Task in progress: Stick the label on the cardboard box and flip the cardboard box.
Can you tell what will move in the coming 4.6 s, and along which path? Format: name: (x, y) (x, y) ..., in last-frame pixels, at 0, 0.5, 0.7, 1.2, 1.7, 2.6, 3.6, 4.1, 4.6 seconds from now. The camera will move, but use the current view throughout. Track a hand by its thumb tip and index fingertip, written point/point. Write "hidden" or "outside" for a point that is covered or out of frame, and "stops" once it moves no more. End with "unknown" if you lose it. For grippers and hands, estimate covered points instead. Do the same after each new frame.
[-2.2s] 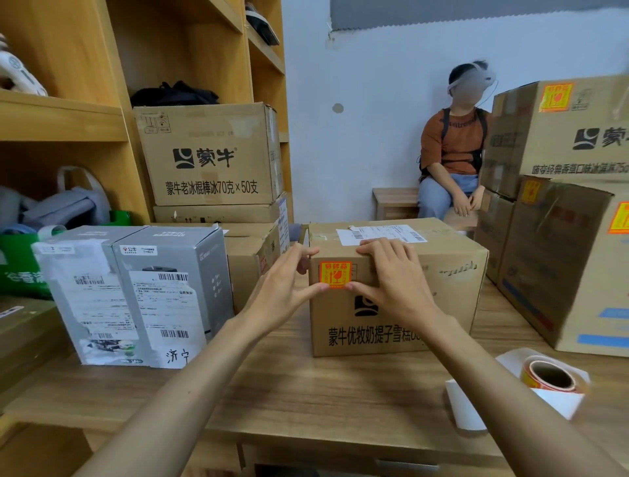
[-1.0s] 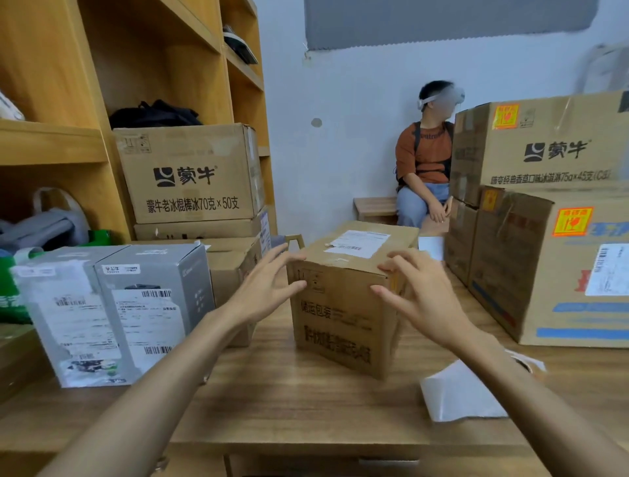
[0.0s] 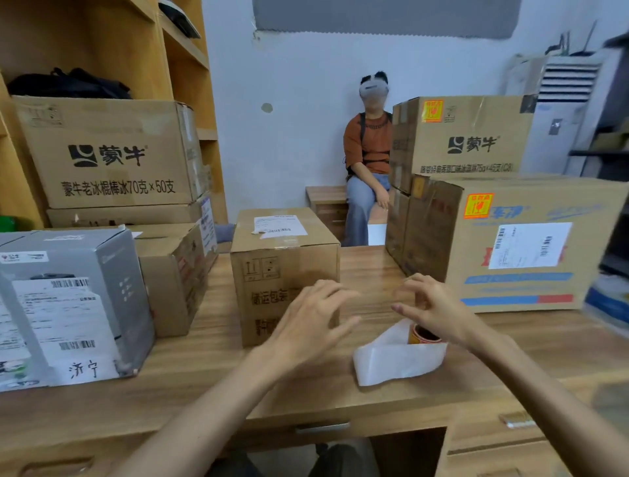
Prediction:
roll of orange labels with white backing strip: (425, 336) (429, 337) (423, 340) (419, 335) (422, 333) (414, 328) (411, 330) (401, 330) (401, 330)
orange and yellow fragile sticker: hidden hidden (429, 353) (397, 348) (397, 346) (397, 342) (436, 349) (380, 297) (301, 287)
left hand: (359, 316)/(358, 291) (436, 354)/(419, 348) (406, 343)/(409, 339) (379, 339)/(380, 339) (378, 342)/(388, 344) (379, 345)/(392, 350) (371, 336)/(377, 331) (369, 296)/(369, 309) (292, 281)/(296, 288)
right hand: (392, 306)/(393, 299) (440, 332)/(432, 332) (436, 345)/(428, 338) (414, 340)/(414, 340) (387, 356)/(398, 357) (394, 348)/(396, 352) (454, 352)/(455, 360) (396, 304)/(400, 309) (315, 301)/(327, 301)

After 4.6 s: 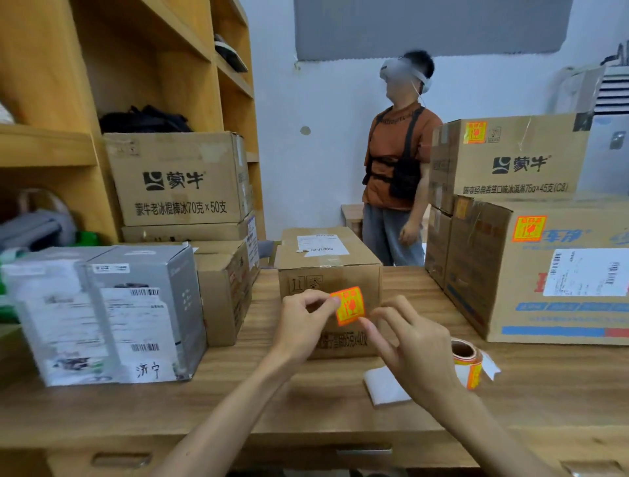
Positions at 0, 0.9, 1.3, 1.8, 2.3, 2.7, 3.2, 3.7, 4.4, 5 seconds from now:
small brown cardboard box: (327, 280) (327, 280) (327, 280) (327, 280) (327, 280) (327, 280) (327, 280) (327, 280) (328, 290) (331, 293)
orange and yellow fragile sticker: (348, 306) (302, 290) (302, 286) (304, 285) (304, 283) (302, 286) (303, 286) (303, 285) (302, 283) hidden
left hand: (338, 300)/(343, 307) (297, 285)/(292, 288) (298, 283)/(290, 288) (300, 282)/(291, 288) (300, 281)/(276, 287) (295, 275)/(287, 257) (293, 276)/(288, 261) (295, 291)/(288, 261) (290, 275)/(290, 262) (307, 292)/(321, 264)
right hand: (362, 320)/(374, 321) (314, 288)/(318, 293) (313, 285)/(318, 288) (315, 285)/(320, 287) (317, 283)/(329, 281) (310, 273)/(327, 262) (312, 278)/(328, 265) (313, 293)/(330, 264) (331, 274)/(338, 253) (326, 285)/(327, 269)

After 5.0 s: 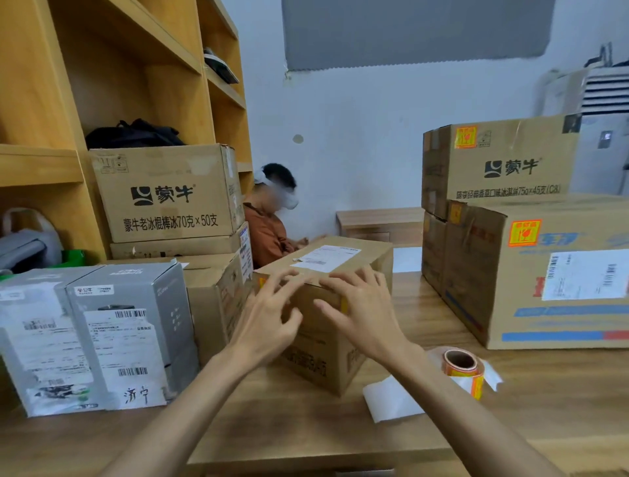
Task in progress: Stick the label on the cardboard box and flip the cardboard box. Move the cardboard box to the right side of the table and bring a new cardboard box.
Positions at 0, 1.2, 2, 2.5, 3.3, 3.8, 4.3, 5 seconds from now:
small brown cardboard box: (324, 307) (371, 278) (383, 259) stops
tall grey box with handwritten shipping label: (133, 334) (133, 334) (133, 334) (133, 334) (151, 341) (193, 340) (313, 322) (329, 314)
left hand: (300, 307)/(313, 277) (330, 270)/(324, 243) (349, 252)/(342, 230) (281, 236)/(282, 230) (115, 271)/(117, 282) (157, 272)/(164, 275) (294, 279)/(292, 249) (315, 277)/(309, 247)
right hand: (318, 299)/(320, 282) (410, 270)/(412, 244) (416, 248)/(417, 230) (376, 249)/(380, 239) (142, 293)/(170, 259) (180, 295)/(195, 262) (336, 276)/(327, 253) (356, 271)/(350, 250)

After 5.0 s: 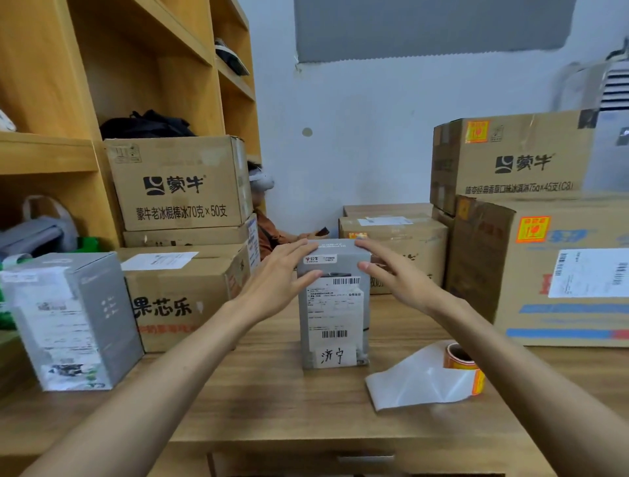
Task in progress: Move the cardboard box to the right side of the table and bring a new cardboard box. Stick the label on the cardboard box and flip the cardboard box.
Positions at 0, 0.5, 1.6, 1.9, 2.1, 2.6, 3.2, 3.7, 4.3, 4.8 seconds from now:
orange and yellow fragile sticker: hidden hidden (455, 378) (450, 379) (448, 378) (447, 379) (442, 376) (443, 380) (442, 376) (444, 374)
left hand: (321, 268)/(315, 238) (396, 294)/(399, 268) (445, 372)/(435, 377) (437, 366)/(435, 374) (436, 367)/(438, 374) (436, 369)/(438, 379) (425, 364)/(435, 367) (436, 365)/(445, 370) (432, 367)/(441, 366) (430, 370)/(440, 370)
right hand: (361, 263)/(356, 243) (427, 302)/(433, 303) (460, 372)/(468, 371) (456, 373)/(463, 370) (459, 373)/(460, 365) (454, 371)/(463, 359) (436, 377)/(448, 386) (437, 377)/(450, 389) (440, 380)/(445, 387) (438, 383)/(446, 391)

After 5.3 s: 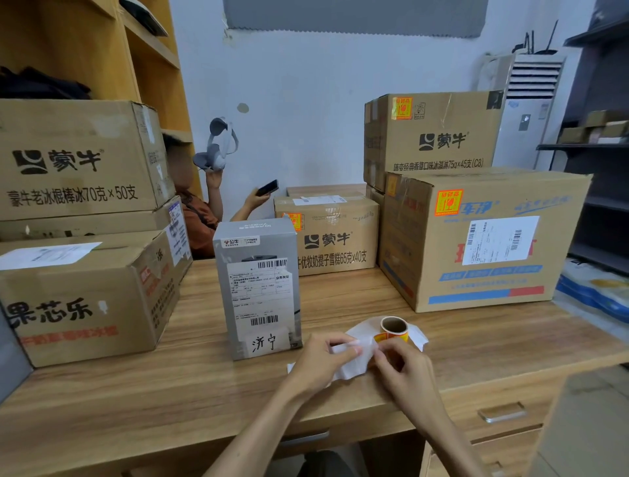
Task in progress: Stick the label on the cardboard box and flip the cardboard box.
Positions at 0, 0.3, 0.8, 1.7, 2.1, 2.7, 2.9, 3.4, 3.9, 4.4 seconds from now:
roll of orange labels with white backing strip: (393, 330) (390, 332) (389, 333) (381, 338) stops
orange and yellow fragile sticker: (378, 345) (388, 352) (410, 347) (369, 303) (356, 289) (290, 295) (256, 281) (235, 257) stops
left hand: (361, 344)/(365, 343) (360, 343)/(361, 345) (360, 342)/(363, 345) (367, 285)/(370, 304) (344, 289)/(349, 298) (277, 287)/(278, 291) (248, 277)/(244, 280) (224, 253)/(222, 255) stops
right hand: (375, 353)/(373, 357) (397, 351)/(394, 358) (430, 349)/(430, 359) (384, 312)/(386, 317) (365, 313)/(368, 310) (304, 297)/(307, 302) (270, 281)/(276, 289) (246, 256)/(253, 262) stops

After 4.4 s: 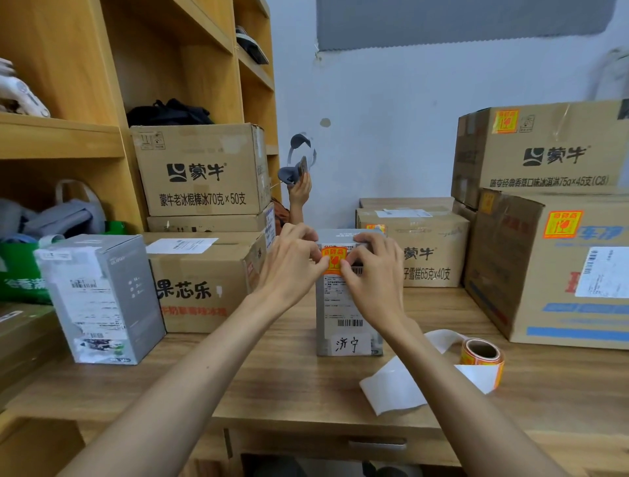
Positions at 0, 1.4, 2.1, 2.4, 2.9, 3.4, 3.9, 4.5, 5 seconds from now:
roll of orange labels with white backing strip: (481, 363) (481, 363) (481, 363) (481, 363) (481, 363) (481, 363) (481, 363) (481, 363) (495, 361)
orange and yellow fragile sticker: (334, 260) (330, 259) (331, 259) (332, 257) (333, 256) (358, 259) hidden hidden hidden
left hand: (326, 257)/(320, 261) (325, 244)/(322, 237) (323, 258)/(322, 236) (325, 267)/(321, 235) (327, 266)/(324, 233) (319, 255)/(325, 214) (324, 267)/(326, 240) (338, 256)/(334, 222) (467, 368)/(465, 344)
right hand: (345, 262)/(350, 267) (339, 247)/(348, 240) (339, 260)/(350, 239) (338, 267)/(351, 238) (339, 268)/(352, 237) (341, 263)/(360, 238) (361, 259)/(360, 239) (367, 264)/(368, 234) (475, 357)/(471, 350)

